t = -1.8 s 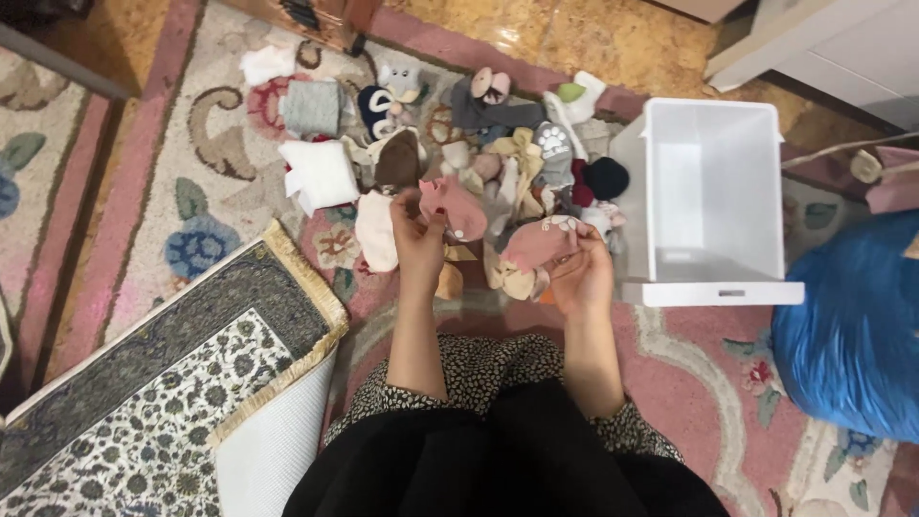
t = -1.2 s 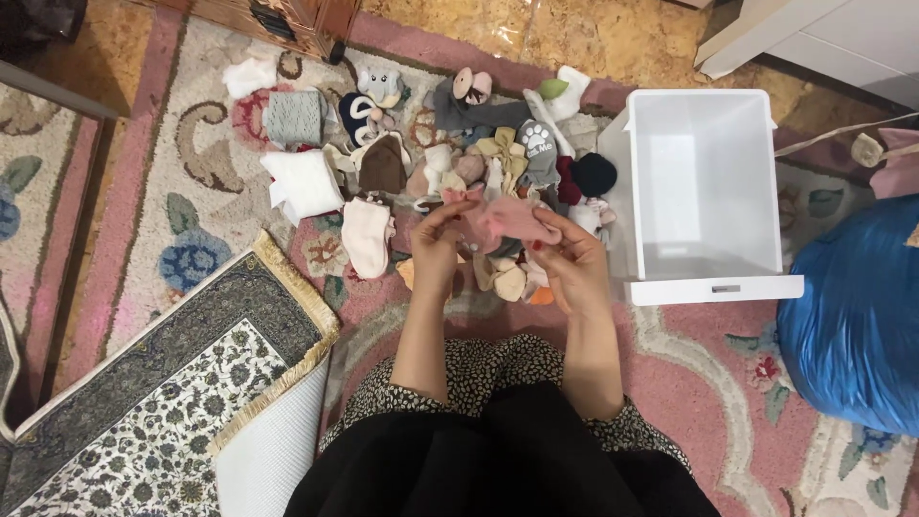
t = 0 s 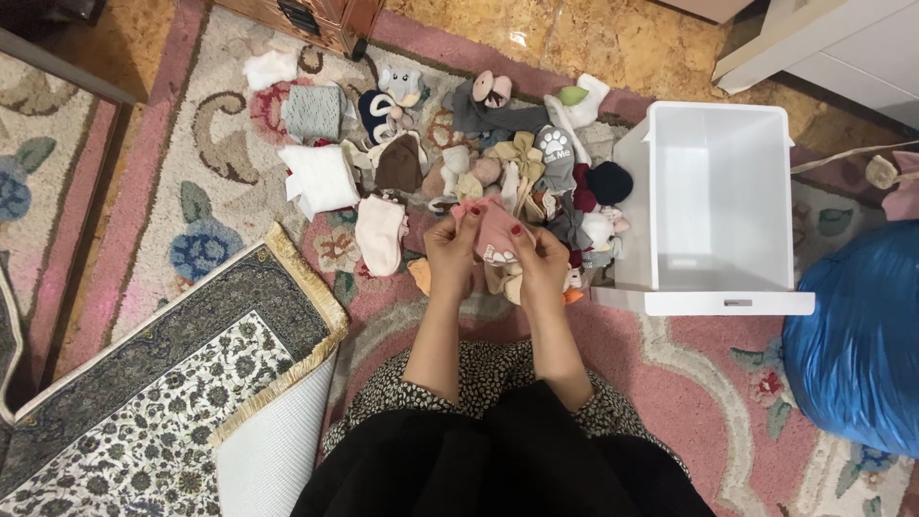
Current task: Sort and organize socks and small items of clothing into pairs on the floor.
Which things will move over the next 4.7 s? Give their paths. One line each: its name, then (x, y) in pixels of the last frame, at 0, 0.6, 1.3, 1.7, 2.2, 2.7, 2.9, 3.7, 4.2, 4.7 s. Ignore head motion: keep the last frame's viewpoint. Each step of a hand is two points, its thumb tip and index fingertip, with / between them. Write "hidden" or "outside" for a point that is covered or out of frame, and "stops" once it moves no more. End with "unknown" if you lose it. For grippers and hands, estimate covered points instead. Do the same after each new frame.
pink paw-print baby sock: (480, 225) (443, 234) (374, 232) hidden hidden hidden hidden hidden hidden hidden
pink paw-print baby sock: (495, 233) (447, 235) (373, 233) (369, 235) (380, 227) stops
small white sock: hidden (504, 202) (504, 202) (504, 202) (504, 202) (504, 202) (504, 202) (504, 202) (509, 199) (528, 223)
left hand: (477, 211)/(481, 230) (426, 231)/(427, 221) (378, 244)/(371, 237) (391, 267)/(368, 245) (344, 254)/(336, 243) (309, 219)/(302, 214) (327, 213)/(321, 205) (500, 229)/(497, 227) (506, 232)/(501, 224) (511, 230)/(516, 217)
right hand: (522, 229)/(518, 234) (448, 258)/(452, 244) (379, 211)/(385, 205) (395, 219)/(389, 210) (366, 249)/(362, 207) (364, 265)/(363, 205) (378, 261)/(379, 211) (532, 243)/(528, 236) (525, 240)/(528, 232) (537, 233)/(540, 223)

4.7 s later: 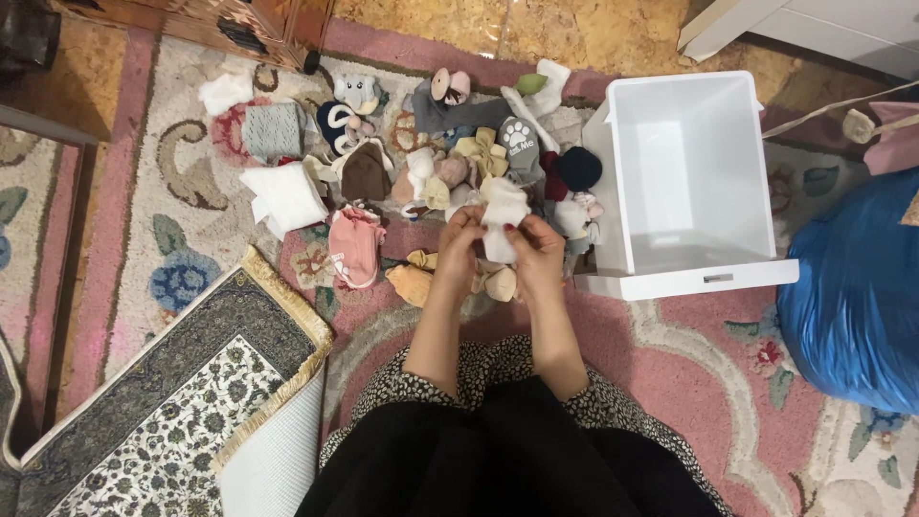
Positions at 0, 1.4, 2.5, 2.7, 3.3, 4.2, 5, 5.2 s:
small white sock: (503, 217) (429, 213) hidden hidden hidden hidden hidden hidden
long beige sock with bow: (500, 194) (500, 194) (469, 208) (449, 215) (425, 155) (399, 44) (494, 161) (510, 147)
long beige sock with bow: (482, 151) (482, 151) (482, 151) (484, 158) (516, 112) (585, 77) (518, 102) (529, 102)
orange sock with cream frill: hidden (538, 209) (549, 186) (566, 196) hidden hidden hidden hidden
left hand: (482, 227)/(485, 214) (417, 207)/(400, 188) (460, 213)/(465, 209) (438, 208)/(425, 189) (415, 110)/(378, 33) outside (483, 38)/outside (529, 79)/outside
right hand: (509, 227)/(511, 217) (541, 207)/(544, 203) (550, 195)/(555, 189) (502, 178)/(503, 181) (554, 117)/(560, 86) (644, 53)/(644, 19) (562, 56)/(564, 8) (567, 38)/outside

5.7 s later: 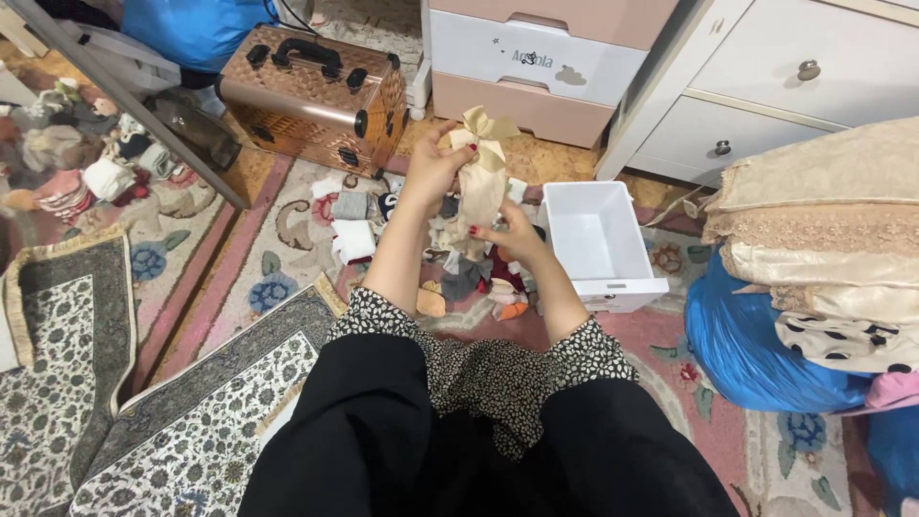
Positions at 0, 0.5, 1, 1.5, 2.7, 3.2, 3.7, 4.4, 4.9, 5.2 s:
long beige sock with bow: (481, 180) (446, 222) (466, 279) (477, 262) (468, 275) (478, 263) (379, 275) (319, 241) (320, 231) (320, 231)
left hand: (472, 151)/(459, 123) (401, 164)/(398, 156) (446, 244)/(453, 236) (467, 244)/(472, 228) (466, 253)/(457, 231) (475, 283)/(478, 251) (384, 267)/(386, 270) (318, 242)/(304, 239) (318, 250)/(303, 229) (340, 248)/(331, 226)
right hand: (475, 229)/(479, 200) (497, 287)/(493, 259) (505, 355)/(485, 310) (499, 294)/(493, 284) (495, 322)/(481, 281) (488, 249)/(489, 250) (423, 282)/(431, 272) (416, 308)/(416, 306) stops

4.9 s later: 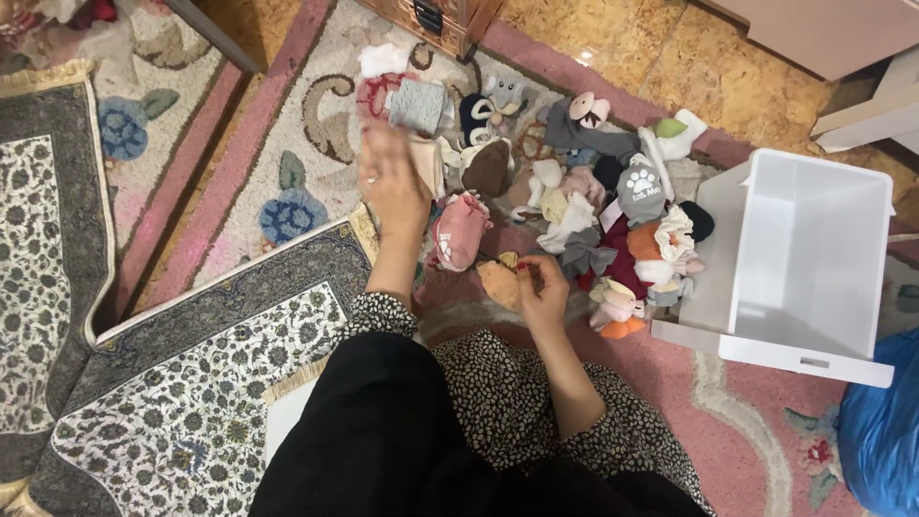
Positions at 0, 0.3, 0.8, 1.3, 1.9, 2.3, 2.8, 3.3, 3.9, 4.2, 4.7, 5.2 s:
long beige sock with bow: (424, 162) (424, 162) (420, 159) (417, 67) (426, 82) stops
dusty pink sock with cream frill: (579, 190) (579, 190) (579, 190) (579, 190) (579, 190) (579, 190) (571, 213) (563, 238) (599, 246) (635, 236) (606, 235) (533, 197)
dusty pink sock with cream frill: hidden hidden hidden hidden hidden hidden hidden (632, 236) (640, 248) (645, 233) (629, 248) (699, 254)
left hand: (406, 160)/(390, 127) (436, 158)/(428, 119) (425, 204)/(423, 154) (400, 100)/(402, 57) (411, 95)/(431, 74) (435, 113)/(424, 105) (583, 209)/(594, 187) (561, 212)/(574, 205) (602, 242)/(606, 232) (618, 255)/(620, 247) (572, 213)/(588, 213) (486, 191)/(504, 191)
right hand: (522, 265)/(522, 263) (521, 264)/(521, 261) (515, 263)/(515, 260) (497, 215)/(496, 210) (521, 213)/(522, 208) (542, 240)/(541, 234) (676, 282)/(678, 277) (663, 254)/(687, 234) (654, 253)/(673, 249) (634, 256)/(648, 239) (635, 262)/(649, 242) (760, 271)/(762, 257)

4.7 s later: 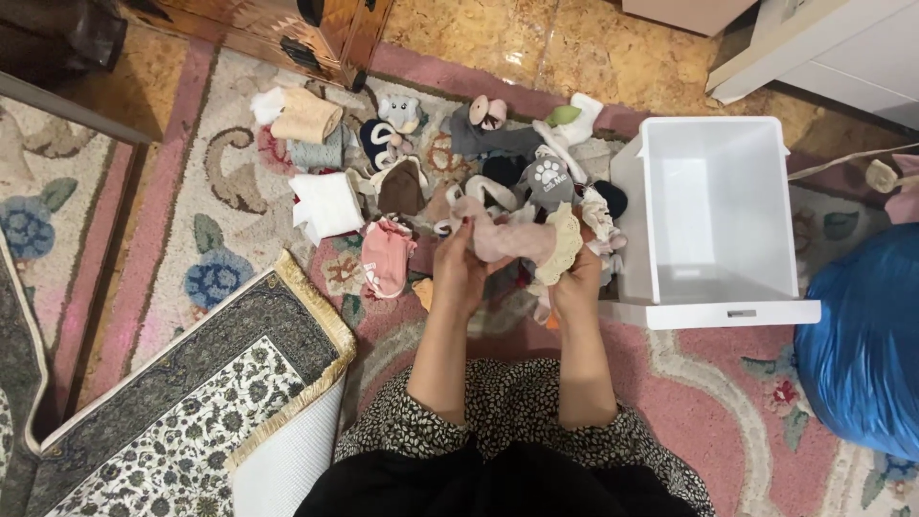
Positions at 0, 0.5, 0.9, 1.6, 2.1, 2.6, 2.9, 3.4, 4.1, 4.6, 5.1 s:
dusty pink sock with cream frill: (495, 236) (407, 218) (501, 226) (477, 210) (477, 210) (477, 210) (477, 210) (477, 210) (477, 210) (495, 219) (498, 228)
dusty pink sock with cream frill: (528, 241) (592, 233) (567, 280) (534, 238) (505, 230) (519, 262) (530, 251) (527, 252) (516, 238) (510, 237) (503, 240)
left hand: (462, 221)/(482, 215) (372, 218)/(394, 213) (454, 221)/(444, 217) (496, 248)/(477, 220) (449, 223)/(443, 216) (512, 253)/(508, 223) (518, 278)/(508, 242) (502, 263)/(501, 241) (494, 238)/(466, 237) (494, 249)/(463, 228) (474, 227)/(479, 214)
right hand: (540, 252)/(548, 231) (648, 239)/(648, 224) (596, 243)/(592, 230) (602, 237)/(600, 229) (585, 239)/(588, 238) (537, 253)/(543, 229) (571, 247)/(573, 226) (567, 241)/(573, 229) (548, 245)/(566, 231) (556, 243)/(560, 243) (535, 247)/(543, 209)

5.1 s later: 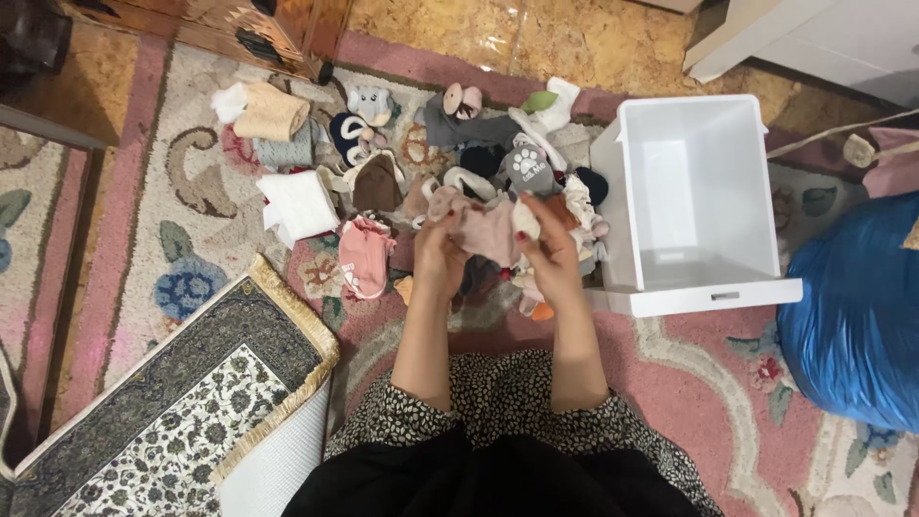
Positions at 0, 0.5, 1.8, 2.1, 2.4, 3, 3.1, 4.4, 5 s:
dusty pink sock with cream frill: (477, 223) (457, 215) hidden hidden hidden hidden hidden hidden hidden
dusty pink sock with cream frill: (487, 230) (478, 218) (476, 210) (508, 230) (501, 234) (528, 253) (524, 252) (473, 218) (272, 219)
left hand: (457, 217)/(462, 204) (439, 205)/(412, 179) (464, 223)/(457, 221) (481, 217)/(478, 204) (478, 210)/(478, 193) (503, 245)/(520, 221) (498, 244)/(514, 221) (465, 237)/(460, 220) (281, 226)/(275, 223)
right hand: (520, 236)/(527, 197) (514, 215)/(522, 180) (508, 221)/(520, 198) (541, 213)/(537, 213) (519, 248)/(527, 225) (540, 246)/(545, 209) (534, 243)/(540, 207) (485, 236)/(495, 196) (383, 198)/(365, 174)

